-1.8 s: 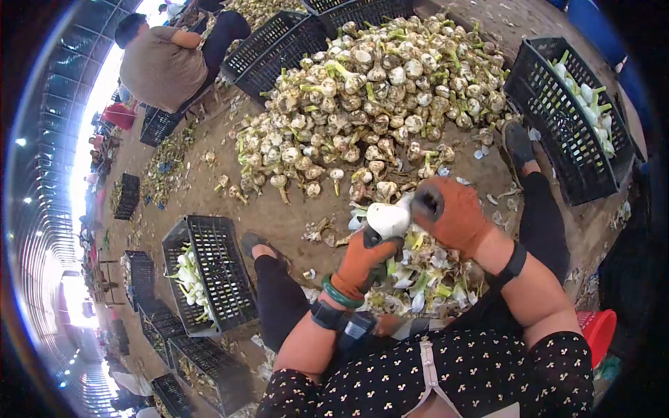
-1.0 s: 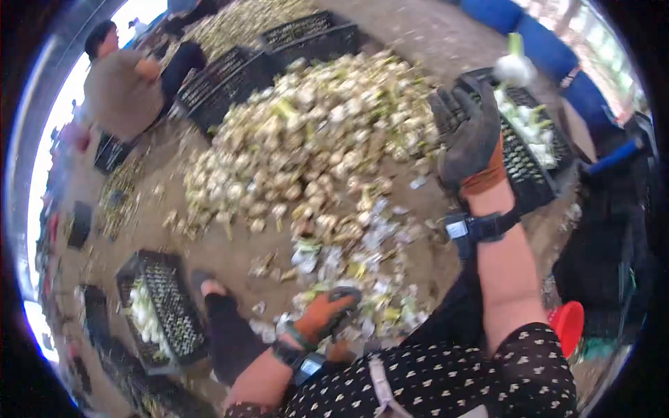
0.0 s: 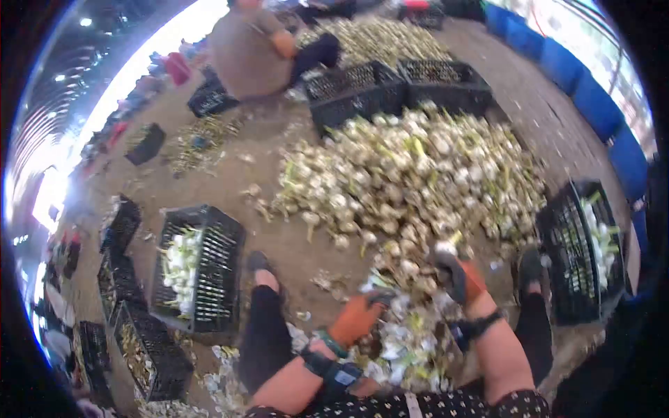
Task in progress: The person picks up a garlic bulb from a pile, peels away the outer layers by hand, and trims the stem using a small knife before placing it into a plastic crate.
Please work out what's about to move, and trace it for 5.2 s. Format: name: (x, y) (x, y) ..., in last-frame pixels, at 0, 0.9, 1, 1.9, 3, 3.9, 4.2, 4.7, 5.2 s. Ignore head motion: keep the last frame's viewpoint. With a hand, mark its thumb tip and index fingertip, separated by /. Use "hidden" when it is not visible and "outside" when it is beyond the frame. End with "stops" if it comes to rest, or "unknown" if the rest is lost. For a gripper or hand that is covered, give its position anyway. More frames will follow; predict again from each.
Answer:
garlic bulb: (445, 252) (442, 313) (445, 316) (453, 297) (420, 347) (161, 284) hidden hidden hidden
garlic bulb: hidden hidden hidden hidden hidden hidden (445, 261) (469, 289) (443, 308)
small knife: hidden hidden hidden hidden hidden (343, 328) (360, 324) (391, 316) (426, 305)
left hand: (383, 305)/(386, 299) (430, 311)/(429, 306) (430, 309)/(428, 304) (433, 304)/(436, 286) (424, 315)/(434, 300) (343, 313)/(342, 305) (363, 306)/(368, 297) (411, 313)/(414, 305) (430, 309)/(432, 309)
right hand: (437, 273)/(436, 260) (441, 333)/(444, 307) (440, 331)/(445, 301) (467, 278)/(450, 282) (425, 352)/(418, 337) (426, 286)/(431, 277) (459, 252)/(451, 243) (457, 305)/(478, 272) (442, 322)/(445, 291)

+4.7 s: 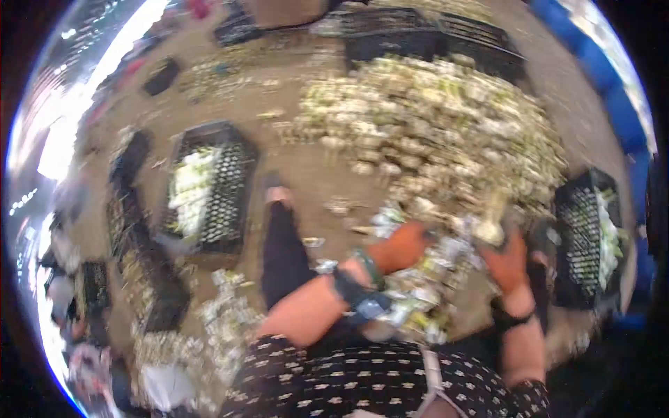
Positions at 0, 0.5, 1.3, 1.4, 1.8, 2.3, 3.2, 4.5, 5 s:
garlic bulb: (489, 230) (464, 242) (462, 246) (466, 246) (470, 234) (466, 240) (453, 240) (445, 256) (395, 220)
small knife: (411, 243) (448, 235) hidden hidden hidden hidden hidden hidden (390, 278)
left hand: (432, 242)/(435, 235) (453, 239)/(453, 242) (450, 243)/(451, 230) (448, 246)/(450, 236) (453, 248)/(459, 232) (419, 249)/(418, 237) (437, 248)/(438, 229) (439, 249)/(426, 226) (391, 238)/(393, 228)
right hand: (477, 243)/(499, 215) (461, 257)/(468, 224) (458, 260)/(466, 223) (469, 254)/(463, 228) (480, 227)/(466, 222) (489, 215)/(467, 223) (455, 248)/(447, 226) (449, 265)/(439, 240) (429, 271)/(433, 249)

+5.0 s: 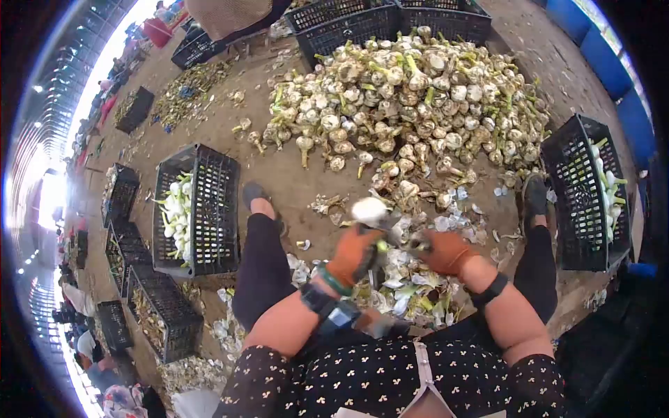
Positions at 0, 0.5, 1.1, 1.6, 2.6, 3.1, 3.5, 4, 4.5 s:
garlic bulb: hidden hidden (434, 169) (485, 183) (453, 215) (446, 226) (440, 228) (442, 230) (441, 224)
small knife: (375, 272) hidden hidden hidden (430, 218) (425, 228) (421, 234) hidden hidden
left hand: (369, 232)/(370, 220) (318, 227)/(324, 223) (386, 267)/(389, 256) (399, 215)/(399, 213) (431, 228)/(438, 215) (432, 234)/(439, 223) (432, 230)/(436, 222) (430, 230)/(436, 220) (433, 217)/(428, 202)
right hand: (417, 257)/(420, 233) (415, 199)/(412, 182) (447, 161)/(435, 160) (496, 176)/(490, 160) (448, 233)/(457, 194) (442, 240)/(448, 204) (438, 241)/(445, 207) (438, 245)/(444, 211) (439, 240)/(445, 204)

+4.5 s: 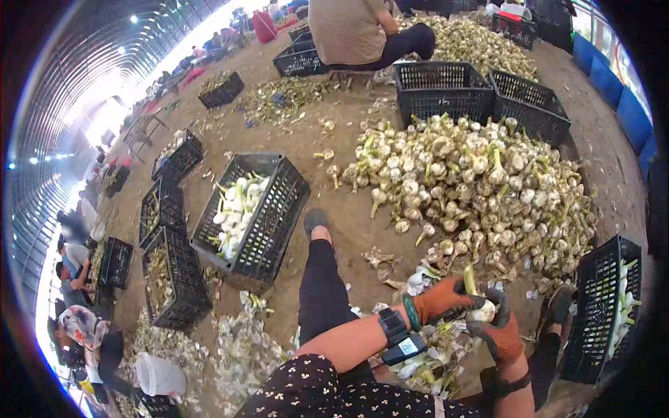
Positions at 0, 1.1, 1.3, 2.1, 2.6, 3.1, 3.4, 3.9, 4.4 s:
garlic bulb: (481, 310) (478, 314) (475, 311) (487, 306) (465, 324) (476, 299) (474, 289) (499, 292) (501, 291)
left hand: (477, 303)/(476, 289) (445, 307)/(462, 300) (442, 306)/(458, 300) (462, 324)/(477, 310) (466, 301)/(460, 281) (474, 317)/(467, 298) (461, 306)/(468, 299) (477, 314)/(481, 310) (467, 303)/(476, 284)
right hand: (475, 323)/(489, 294) (478, 333)/(484, 304) (470, 335)/(481, 310) (478, 315)/(482, 300) (469, 321)/(465, 311) (485, 310)/(488, 298) (461, 343)/(470, 334) (511, 294)/(501, 280) (510, 292)/(501, 283)

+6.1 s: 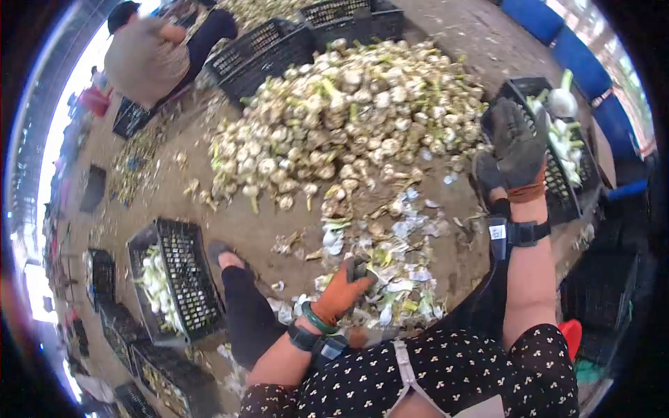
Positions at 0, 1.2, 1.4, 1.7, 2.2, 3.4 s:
garlic bulb: hidden hidden (377, 221) (411, 170) (388, 239) (375, 213)
small knife: hidden (331, 268) (338, 256) (342, 243) (371, 234) hidden
left hand: (365, 276)/(364, 265) (337, 271)/(336, 260) (344, 262)/(342, 253) (349, 251)/(354, 239) (367, 246)/(370, 239) (351, 235)/(340, 221)
right hand: (524, 118)/(503, 106) (379, 239)/(381, 227) (383, 208)/(375, 215) (419, 184)/(407, 180) (388, 252)/(381, 211) (391, 201)/(364, 211)

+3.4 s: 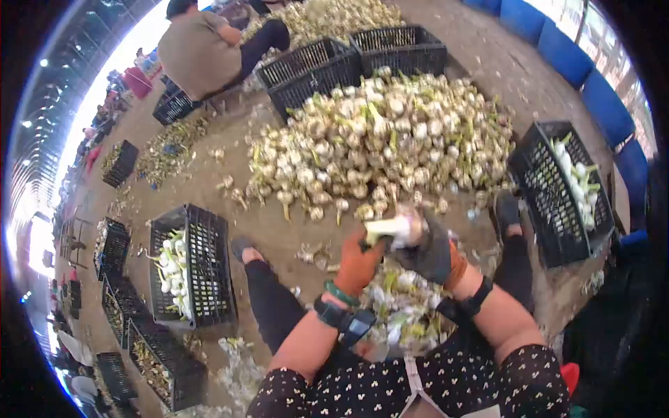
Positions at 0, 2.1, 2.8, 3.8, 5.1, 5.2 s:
garlic bulb: (406, 228) (396, 256) (385, 270) (373, 263) (579, 146) hidden
left hand: (380, 246)/(372, 232) (389, 283)/(388, 274) (371, 283)/(380, 268) (366, 285)/(372, 276) (378, 307)/(382, 300) (379, 307)/(384, 301)
right hand: (422, 217)/(397, 224) (430, 231)/(421, 231) (428, 227)/(426, 221) (428, 253)/(428, 229) (446, 207)/(447, 200) (415, 235)/(416, 220)

